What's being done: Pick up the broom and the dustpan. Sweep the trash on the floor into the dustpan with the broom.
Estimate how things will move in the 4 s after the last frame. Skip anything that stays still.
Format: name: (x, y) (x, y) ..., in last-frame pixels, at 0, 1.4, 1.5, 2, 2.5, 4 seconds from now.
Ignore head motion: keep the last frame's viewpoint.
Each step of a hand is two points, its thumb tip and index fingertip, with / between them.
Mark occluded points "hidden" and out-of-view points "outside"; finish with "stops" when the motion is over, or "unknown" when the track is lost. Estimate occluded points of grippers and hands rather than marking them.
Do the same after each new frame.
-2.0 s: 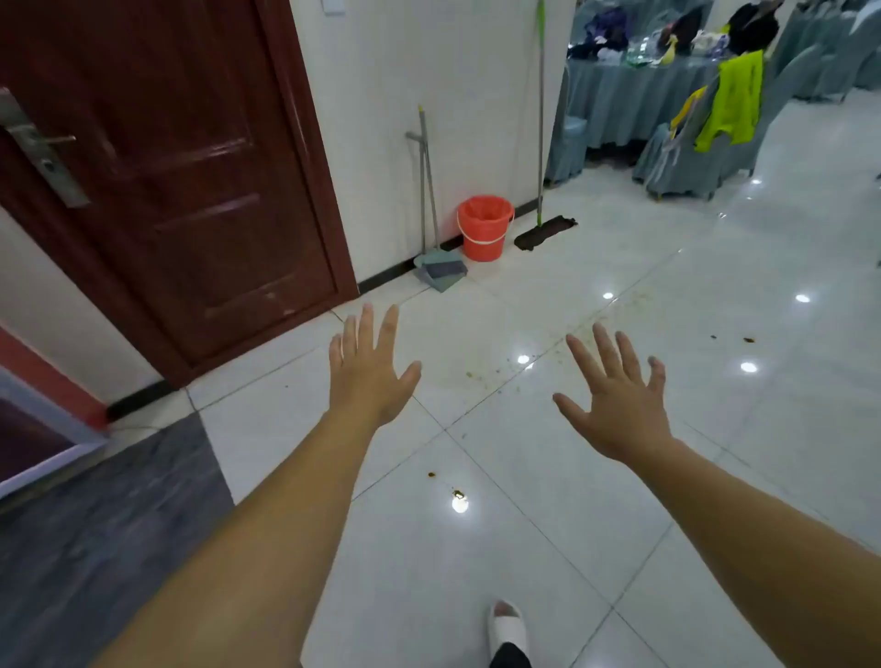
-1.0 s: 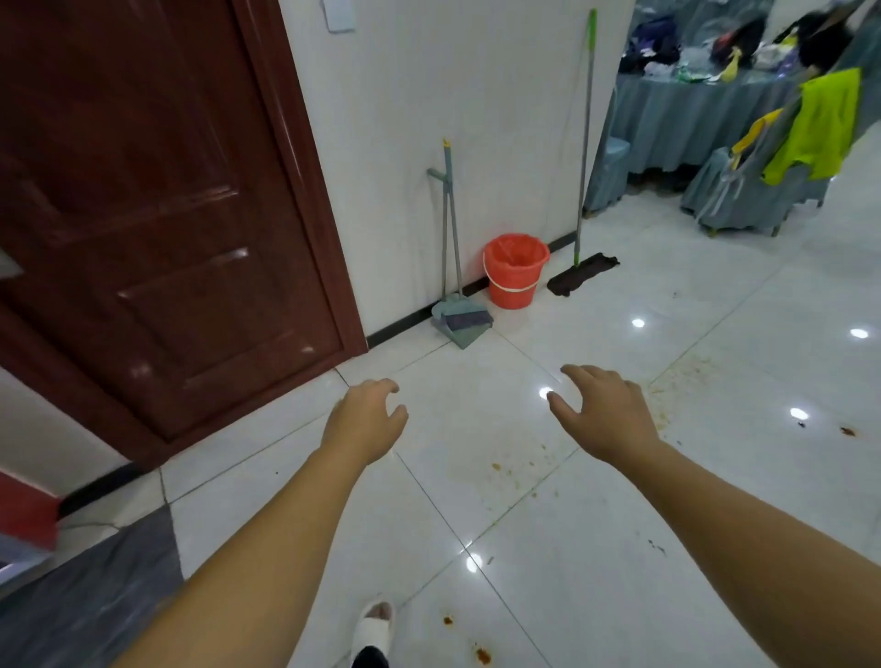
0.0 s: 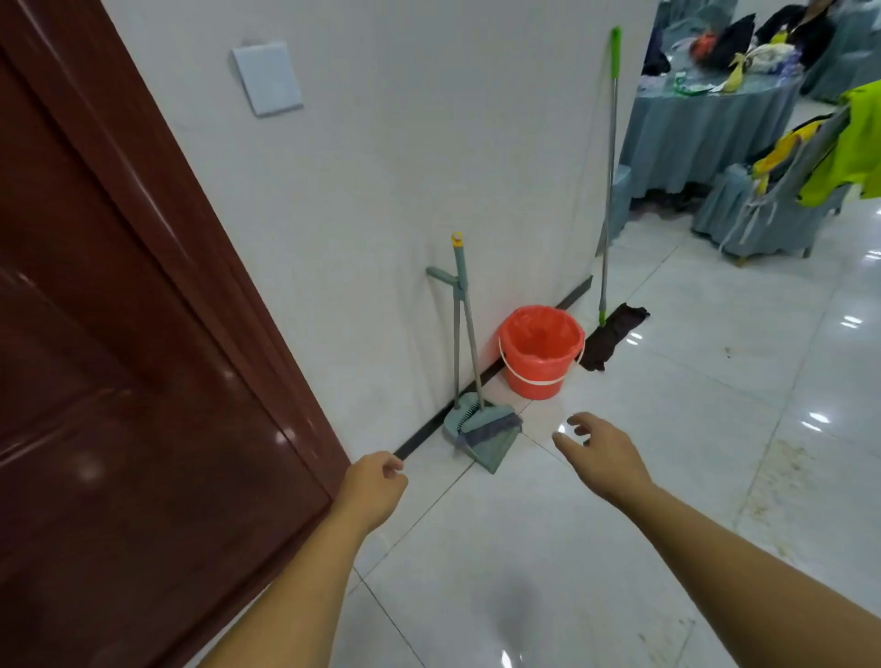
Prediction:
grey-green broom with yellow tip: (472, 347) (477, 374) (476, 379) (495, 380) (501, 398) (637, 660)
grey-green long-handled dustpan: (474, 426) (462, 367) (462, 366) (464, 367) (462, 366) (496, 407)
left hand: (398, 478)/(405, 469) (442, 271)/(446, 273) (439, 270)/(444, 275) (442, 279)/(445, 283) (446, 282)/(453, 269) (544, 444)/(554, 450)
right hand: (552, 428)/(567, 419) (451, 256)/(456, 259) (452, 258)/(455, 260) (485, 273)/(486, 279) (496, 296)/(497, 298) (586, 557)/(602, 576)

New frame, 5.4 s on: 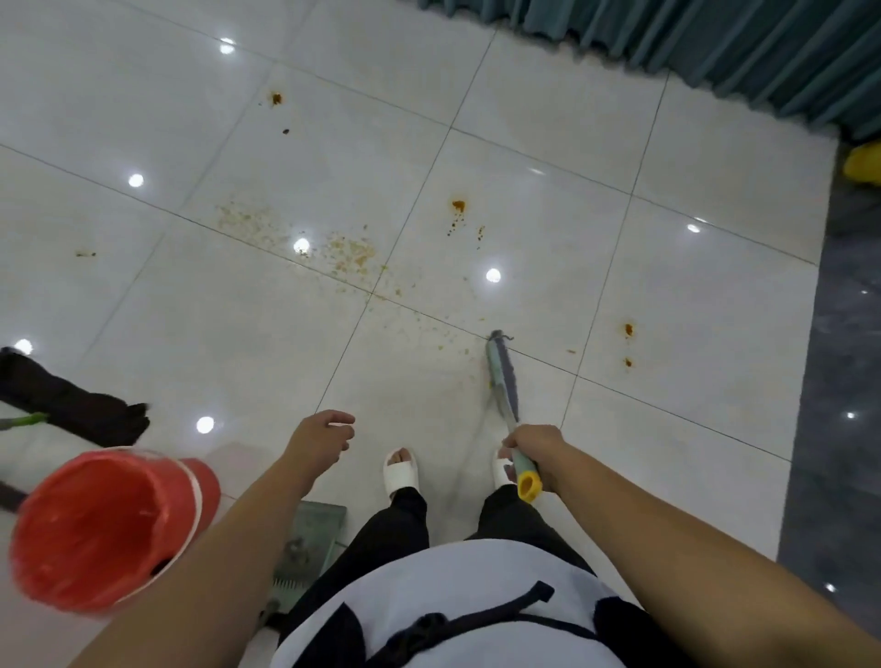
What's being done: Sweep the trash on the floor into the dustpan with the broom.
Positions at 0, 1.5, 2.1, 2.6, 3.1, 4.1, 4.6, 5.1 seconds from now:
grey-green broom with yellow tip: (509, 416) (343, 544) (426, 546) (549, 461) (567, 391) (353, 346) (434, 310) (446, 286)
grey-green long-handled dustpan: (306, 554) (259, 628) (264, 636) (323, 513) (356, 414) (276, 372) (280, 369) (298, 364)
left hand: (348, 437)/(355, 428) outside outside (208, 600)/(206, 620) (255, 442)/(249, 448) (135, 351)/(141, 345) (150, 350)/(140, 363) (150, 362)/(148, 341)
right hand: (506, 450)/(515, 443) (374, 566)/(361, 517) (454, 582)/(457, 524) (546, 498)/(556, 485) (555, 424)/(560, 425) (357, 372)/(364, 375) (432, 335)/(447, 337) (434, 318)/(452, 313)

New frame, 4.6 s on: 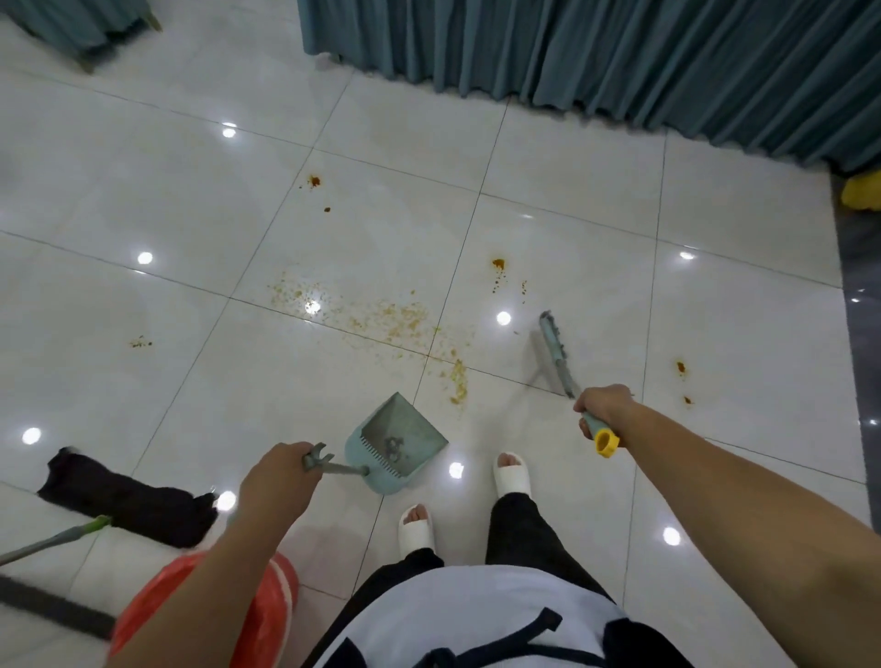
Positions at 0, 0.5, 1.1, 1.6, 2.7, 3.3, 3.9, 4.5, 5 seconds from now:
grey-green broom with yellow tip: (573, 386) (568, 358) (542, 346) (516, 309) (465, 278) (462, 258) (471, 282) (367, 194) (304, 169)
grey-green long-handled dustpan: (383, 450) (416, 423) (419, 421) (419, 424) (397, 448) (415, 395) (414, 418) (372, 360) (314, 309)
yellow crumbs: (399, 322) (399, 322) (412, 313) (404, 323) (404, 323) (404, 323) (408, 336) (396, 355) (396, 355)
left hand: (319, 458)/(310, 473) (317, 469)/(307, 447) (316, 469)/(321, 443) (335, 487)/(333, 464) (352, 493)/(342, 468) (376, 495)/(336, 479) (359, 501)/(336, 496) (358, 422)/(357, 427) (356, 373)/(355, 385)
right hand: (580, 411)/(587, 411) (566, 391)/(574, 382) (564, 372)/(567, 370) (532, 332)/(535, 327) (491, 298)/(494, 292) (492, 272)/(487, 267) (511, 277)/(511, 278) (397, 204)/(396, 201) (329, 174)/(326, 167)

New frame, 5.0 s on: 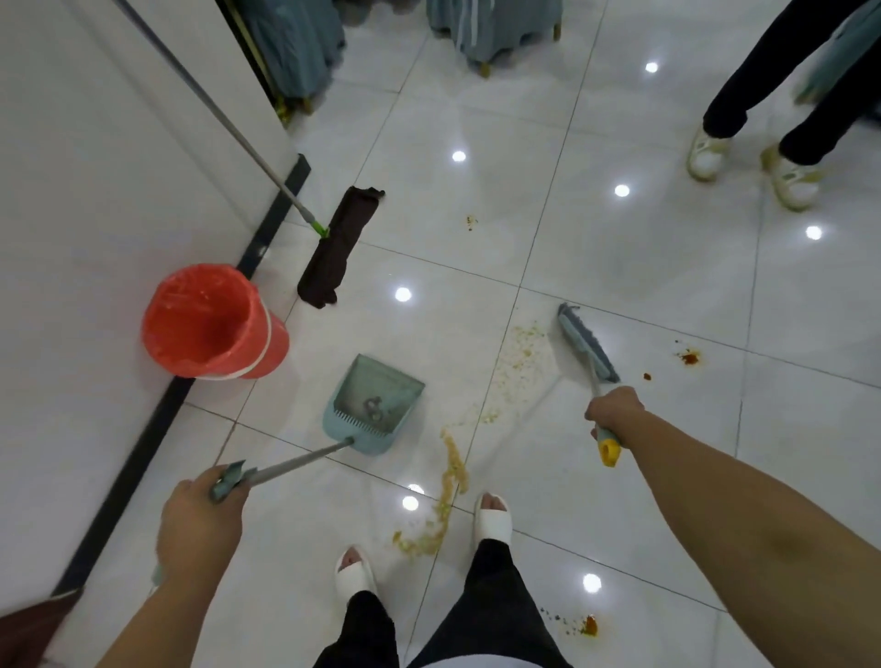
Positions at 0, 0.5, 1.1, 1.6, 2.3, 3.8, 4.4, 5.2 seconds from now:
grey-green broom with yellow tip: (595, 380) (552, 444) (576, 345) (531, 405) (489, 543) (438, 574) outside outside
grey-green long-handled dustpan: (365, 417) (364, 433) (359, 441) (363, 439) (277, 519) (224, 648) outside outside
yellow crumbs: (456, 461) (453, 476) (451, 470) (451, 470) (375, 569) (385, 609) (370, 630) (377, 609)
left hand: (243, 483)/(237, 480) (261, 472)/(260, 475) (257, 459)/(250, 466) (265, 466)/(258, 462) (189, 483)/(198, 477) outside/(64, 667) outside outside
right hand: (590, 415)/(607, 408) (565, 499)/(569, 489) (589, 390)/(594, 385) (545, 467)/(543, 456) (542, 613)/(535, 587) (457, 649)/(462, 633) outside outside

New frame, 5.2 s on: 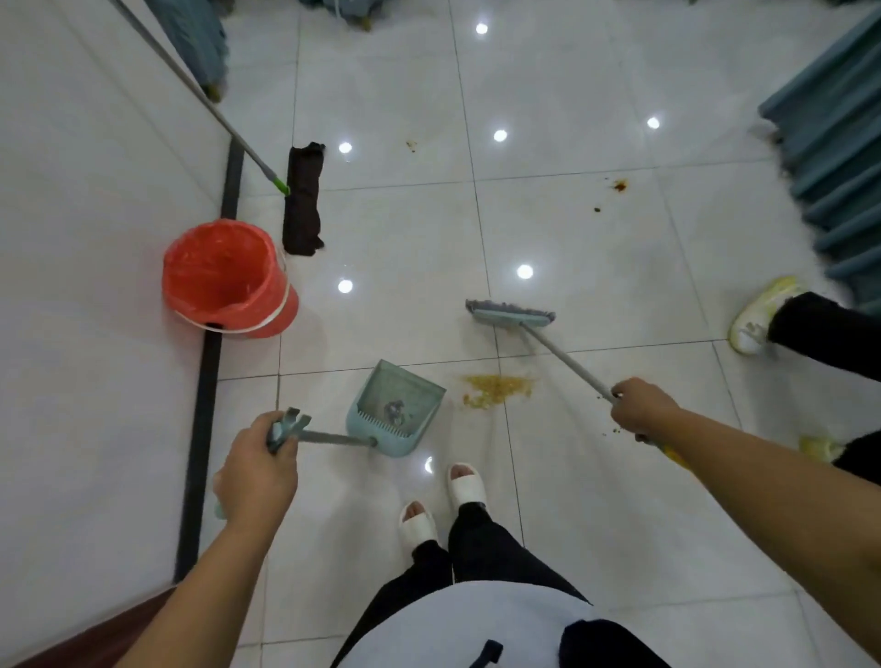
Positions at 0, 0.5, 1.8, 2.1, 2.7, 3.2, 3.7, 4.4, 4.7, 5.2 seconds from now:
grey-green broom with yellow tip: (573, 365) (567, 390) (561, 397) (591, 412) (459, 416) (530, 418) (608, 443) (598, 427) (556, 431) (473, 412)
grey-green long-handled dustpan: (387, 419) (397, 391) (395, 386) (384, 399) (324, 420) (315, 435) (408, 383) (418, 330) (403, 322) (393, 310)
yellow crumbs: (496, 388) (496, 388) (502, 383) (518, 390) (510, 388) (510, 388) (541, 390) (499, 377) (499, 377) (480, 361)
left hand: (294, 430)/(288, 416) (297, 406)/(290, 391) (277, 394)/(269, 382) (260, 397)/(256, 388) (157, 475)/(143, 461) (174, 476)/(164, 462) (279, 373)/(271, 365) (362, 278)/(376, 267) (372, 271)/(388, 266) (375, 264)/(391, 260)
right hand: (623, 408)/(618, 401) (598, 442)/(598, 440) (642, 434)/(636, 428) (702, 459)/(681, 449) (501, 435)/(494, 436) (569, 446)/(562, 450) (656, 478)/(634, 489) (602, 492)/(614, 469) (539, 477)/(546, 474) (447, 454)/(455, 453)

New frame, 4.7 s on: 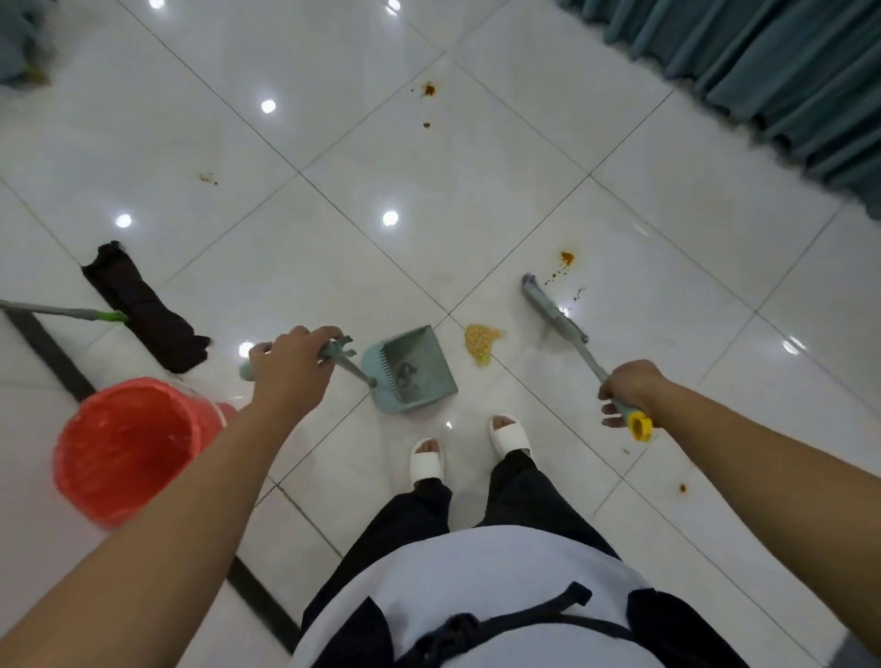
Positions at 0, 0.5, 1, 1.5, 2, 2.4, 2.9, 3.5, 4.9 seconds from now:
grey-green broom with yellow tip: (586, 355) (511, 395) (499, 423) (527, 381) (457, 429) (507, 407) (452, 422) (546, 403) (526, 445)
grey-green long-handled dustpan: (395, 373) (376, 369) (370, 379) (356, 388) (353, 384) (355, 386) (349, 392) (374, 402) (348, 486)
yellow crumbs: (480, 342) (465, 341) (405, 371) (396, 375) (390, 378) (392, 377) (386, 381) (403, 386) (357, 423)
left hand: (328, 351)/(337, 333) (324, 342)/(334, 325) (317, 343)/(329, 326) (292, 347)/(309, 334) (283, 356)/(295, 342) (279, 358)/(293, 344) (279, 359)/(292, 346) (293, 381)/(296, 380) outside/(286, 654)
right hand: (605, 403)/(605, 394) (521, 447)/(528, 441) (545, 479)/(538, 453) (564, 429)/(557, 419) (490, 477)/(487, 470) (558, 449)/(548, 429) (485, 466)/(484, 455) (592, 449)/(578, 427) (582, 493)/(568, 461)

